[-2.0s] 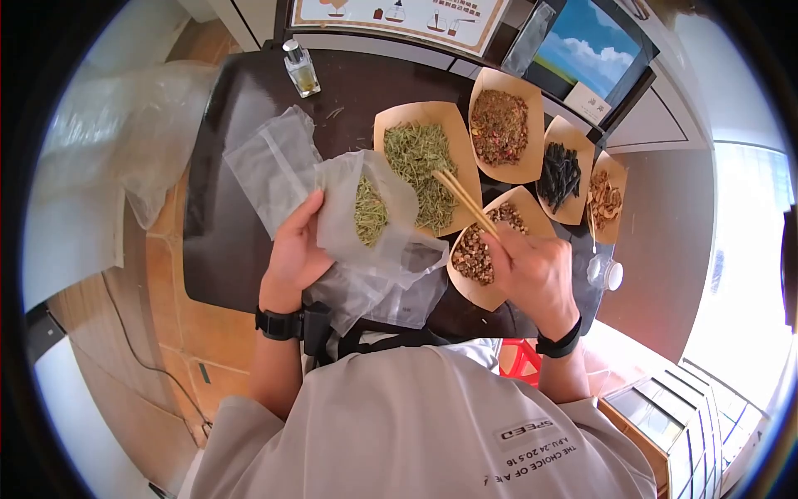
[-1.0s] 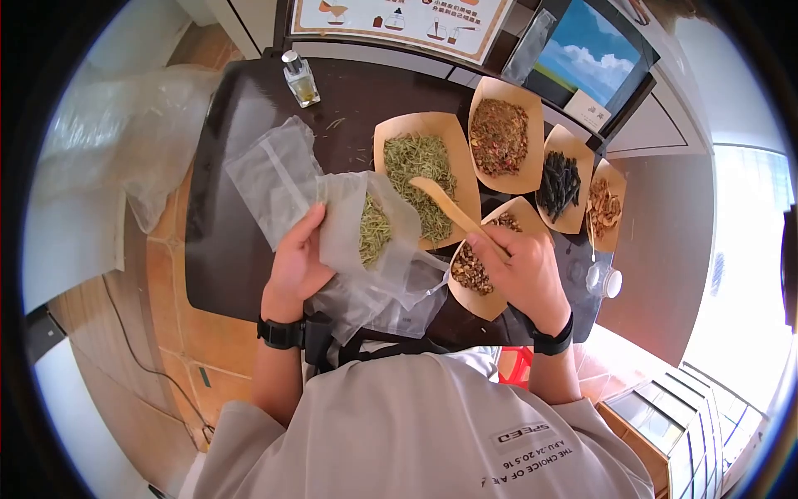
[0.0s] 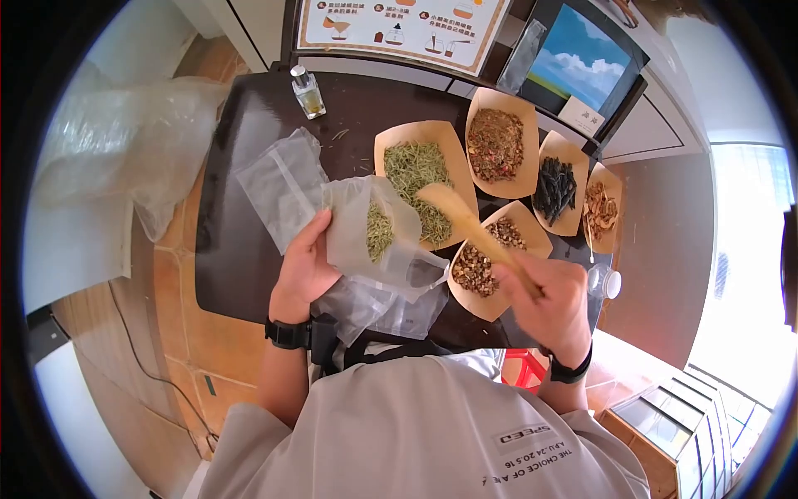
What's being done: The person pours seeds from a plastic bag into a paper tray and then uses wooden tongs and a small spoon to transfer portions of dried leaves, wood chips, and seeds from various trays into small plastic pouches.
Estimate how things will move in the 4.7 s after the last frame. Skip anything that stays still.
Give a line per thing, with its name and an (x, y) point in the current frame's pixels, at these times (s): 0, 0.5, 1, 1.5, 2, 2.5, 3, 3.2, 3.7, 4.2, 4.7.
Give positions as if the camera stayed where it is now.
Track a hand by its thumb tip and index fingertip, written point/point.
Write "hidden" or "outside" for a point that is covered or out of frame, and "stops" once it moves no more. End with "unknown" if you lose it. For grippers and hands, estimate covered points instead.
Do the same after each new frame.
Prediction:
wooden tongs: (475, 231) (454, 233) (471, 219) (492, 234) (442, 244) (475, 222) (466, 238) (485, 222) (442, 221) (438, 252) (476, 230)
right hand: (493, 273)/(503, 276) (470, 257)/(483, 265) (488, 257)/(499, 258) (510, 269)/(514, 269) (458, 269)/(474, 280) (496, 259)/(502, 256) (485, 277)/(497, 277) (497, 244)/(510, 258) (457, 251)/(476, 256) (463, 291)/(480, 291) (497, 252)/(506, 266)

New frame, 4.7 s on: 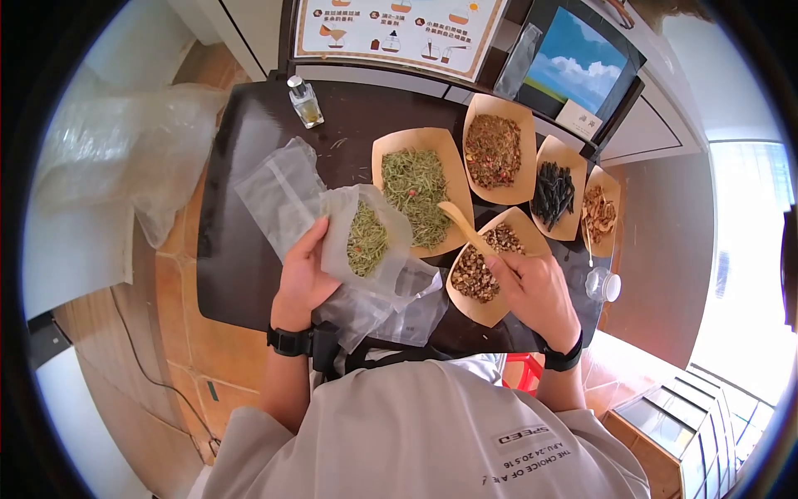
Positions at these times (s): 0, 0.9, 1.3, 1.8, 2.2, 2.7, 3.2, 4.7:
wooden tongs: (474, 237) (477, 240) (485, 230) (456, 233) (461, 241) (435, 241) (433, 264) (432, 269)
right hand: (495, 259)/(504, 272) (496, 275)/(505, 275) (500, 261)/(509, 265) (477, 249)/(487, 246) (480, 265)/(487, 275) (451, 273)/(466, 273) (464, 300)/(469, 287) (457, 305)/(472, 303)

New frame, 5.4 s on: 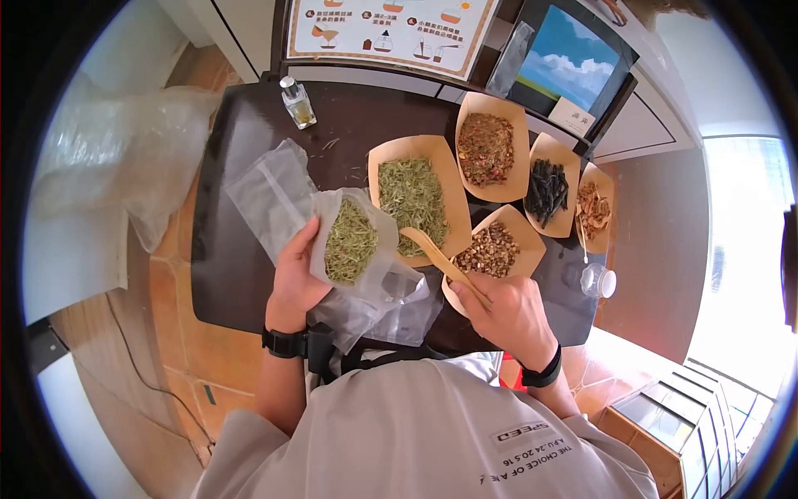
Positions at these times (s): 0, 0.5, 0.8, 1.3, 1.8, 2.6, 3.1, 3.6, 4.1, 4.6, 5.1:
wooden tongs: (443, 262) (456, 232) (451, 253) (473, 227) (425, 241) (465, 213) (471, 225) (435, 247) (453, 225) (463, 234) (436, 250)
right hand: (458, 286)/(475, 295) (475, 267)/(487, 268) (474, 293)/(484, 285) (488, 250)/(500, 259) (440, 272)/(460, 280) (481, 251)/(489, 249) (487, 245)/(494, 248) (446, 265)/(464, 277) (468, 256)/(480, 263) (479, 277)/(486, 274) (451, 273)/(471, 282)

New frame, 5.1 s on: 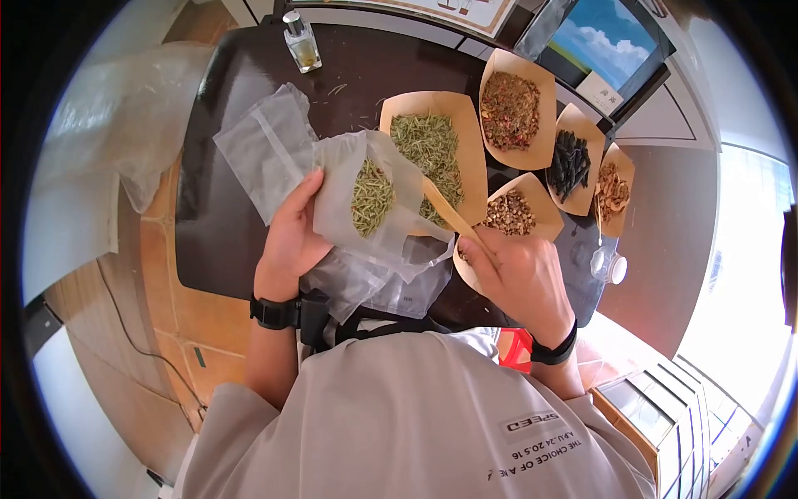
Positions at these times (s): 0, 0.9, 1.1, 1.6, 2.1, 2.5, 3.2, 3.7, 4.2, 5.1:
wooden tongs: (451, 216) (468, 220) (494, 219) (443, 220) (494, 215) (471, 232) (469, 208) (448, 252) (471, 201) (446, 256)
translucent plastic pouch with dried green leaves: (368, 200) (368, 194) (361, 193) (354, 194) (346, 208) (351, 209) (360, 210) (370, 211) (359, 216) (364, 211)
left hand: (311, 173)/(345, 162) (308, 172)/(343, 162) (308, 173)/(345, 160) (302, 175)/(343, 159) (279, 188)/(326, 168) unknown
right hand: (468, 244)/(488, 254) (491, 266)/(504, 264) (511, 251)/(518, 259) (458, 256)/(478, 265) (508, 249)/(523, 265) (489, 263)/(501, 277) (485, 248)/(504, 260) (480, 290)/(494, 285) (489, 231)/(505, 244) (486, 290)/(495, 279)

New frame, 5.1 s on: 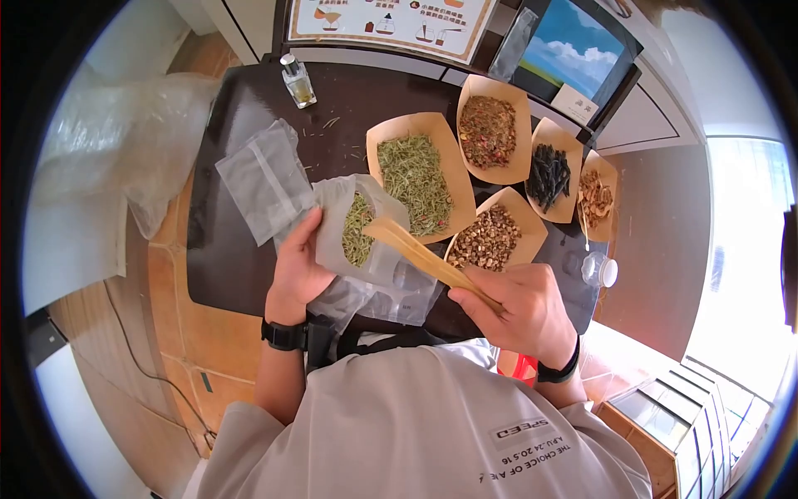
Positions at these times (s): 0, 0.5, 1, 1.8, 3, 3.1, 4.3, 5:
wooden tongs: (428, 261) (460, 241) (454, 217) (474, 208) (467, 204) (464, 223) (464, 206) (480, 200)
translucent plastic pouch with dried green leaves: (358, 230) (333, 230) (314, 228) (350, 230) (360, 228) stops
left hand: (311, 213)/(342, 199) (305, 221)/(334, 194) (279, 221)/(318, 185) (307, 212)/(337, 197) (315, 211)/(346, 195) stops
right hand: (466, 289)/(473, 279) (477, 264)/(489, 277) (470, 249)/(485, 257) (492, 240)/(497, 233) (492, 251)/(496, 222) (488, 263)/(490, 232) (482, 244)/(489, 241) (492, 225)/(500, 229)

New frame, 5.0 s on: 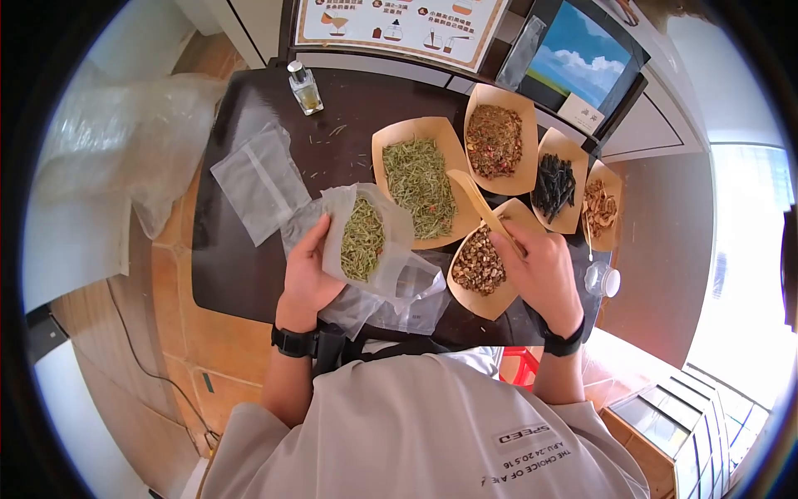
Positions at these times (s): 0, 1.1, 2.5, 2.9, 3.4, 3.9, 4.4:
wooden tongs: (486, 212) (459, 258) (472, 239) (488, 232) (443, 244) (477, 217) (468, 243)
right hand: (498, 238)/(505, 241) (485, 289)/(492, 276) (491, 283)/(500, 269) (505, 269)/(510, 267) (456, 268)/(473, 280) (490, 253)/(503, 261) (490, 284)/(496, 271)

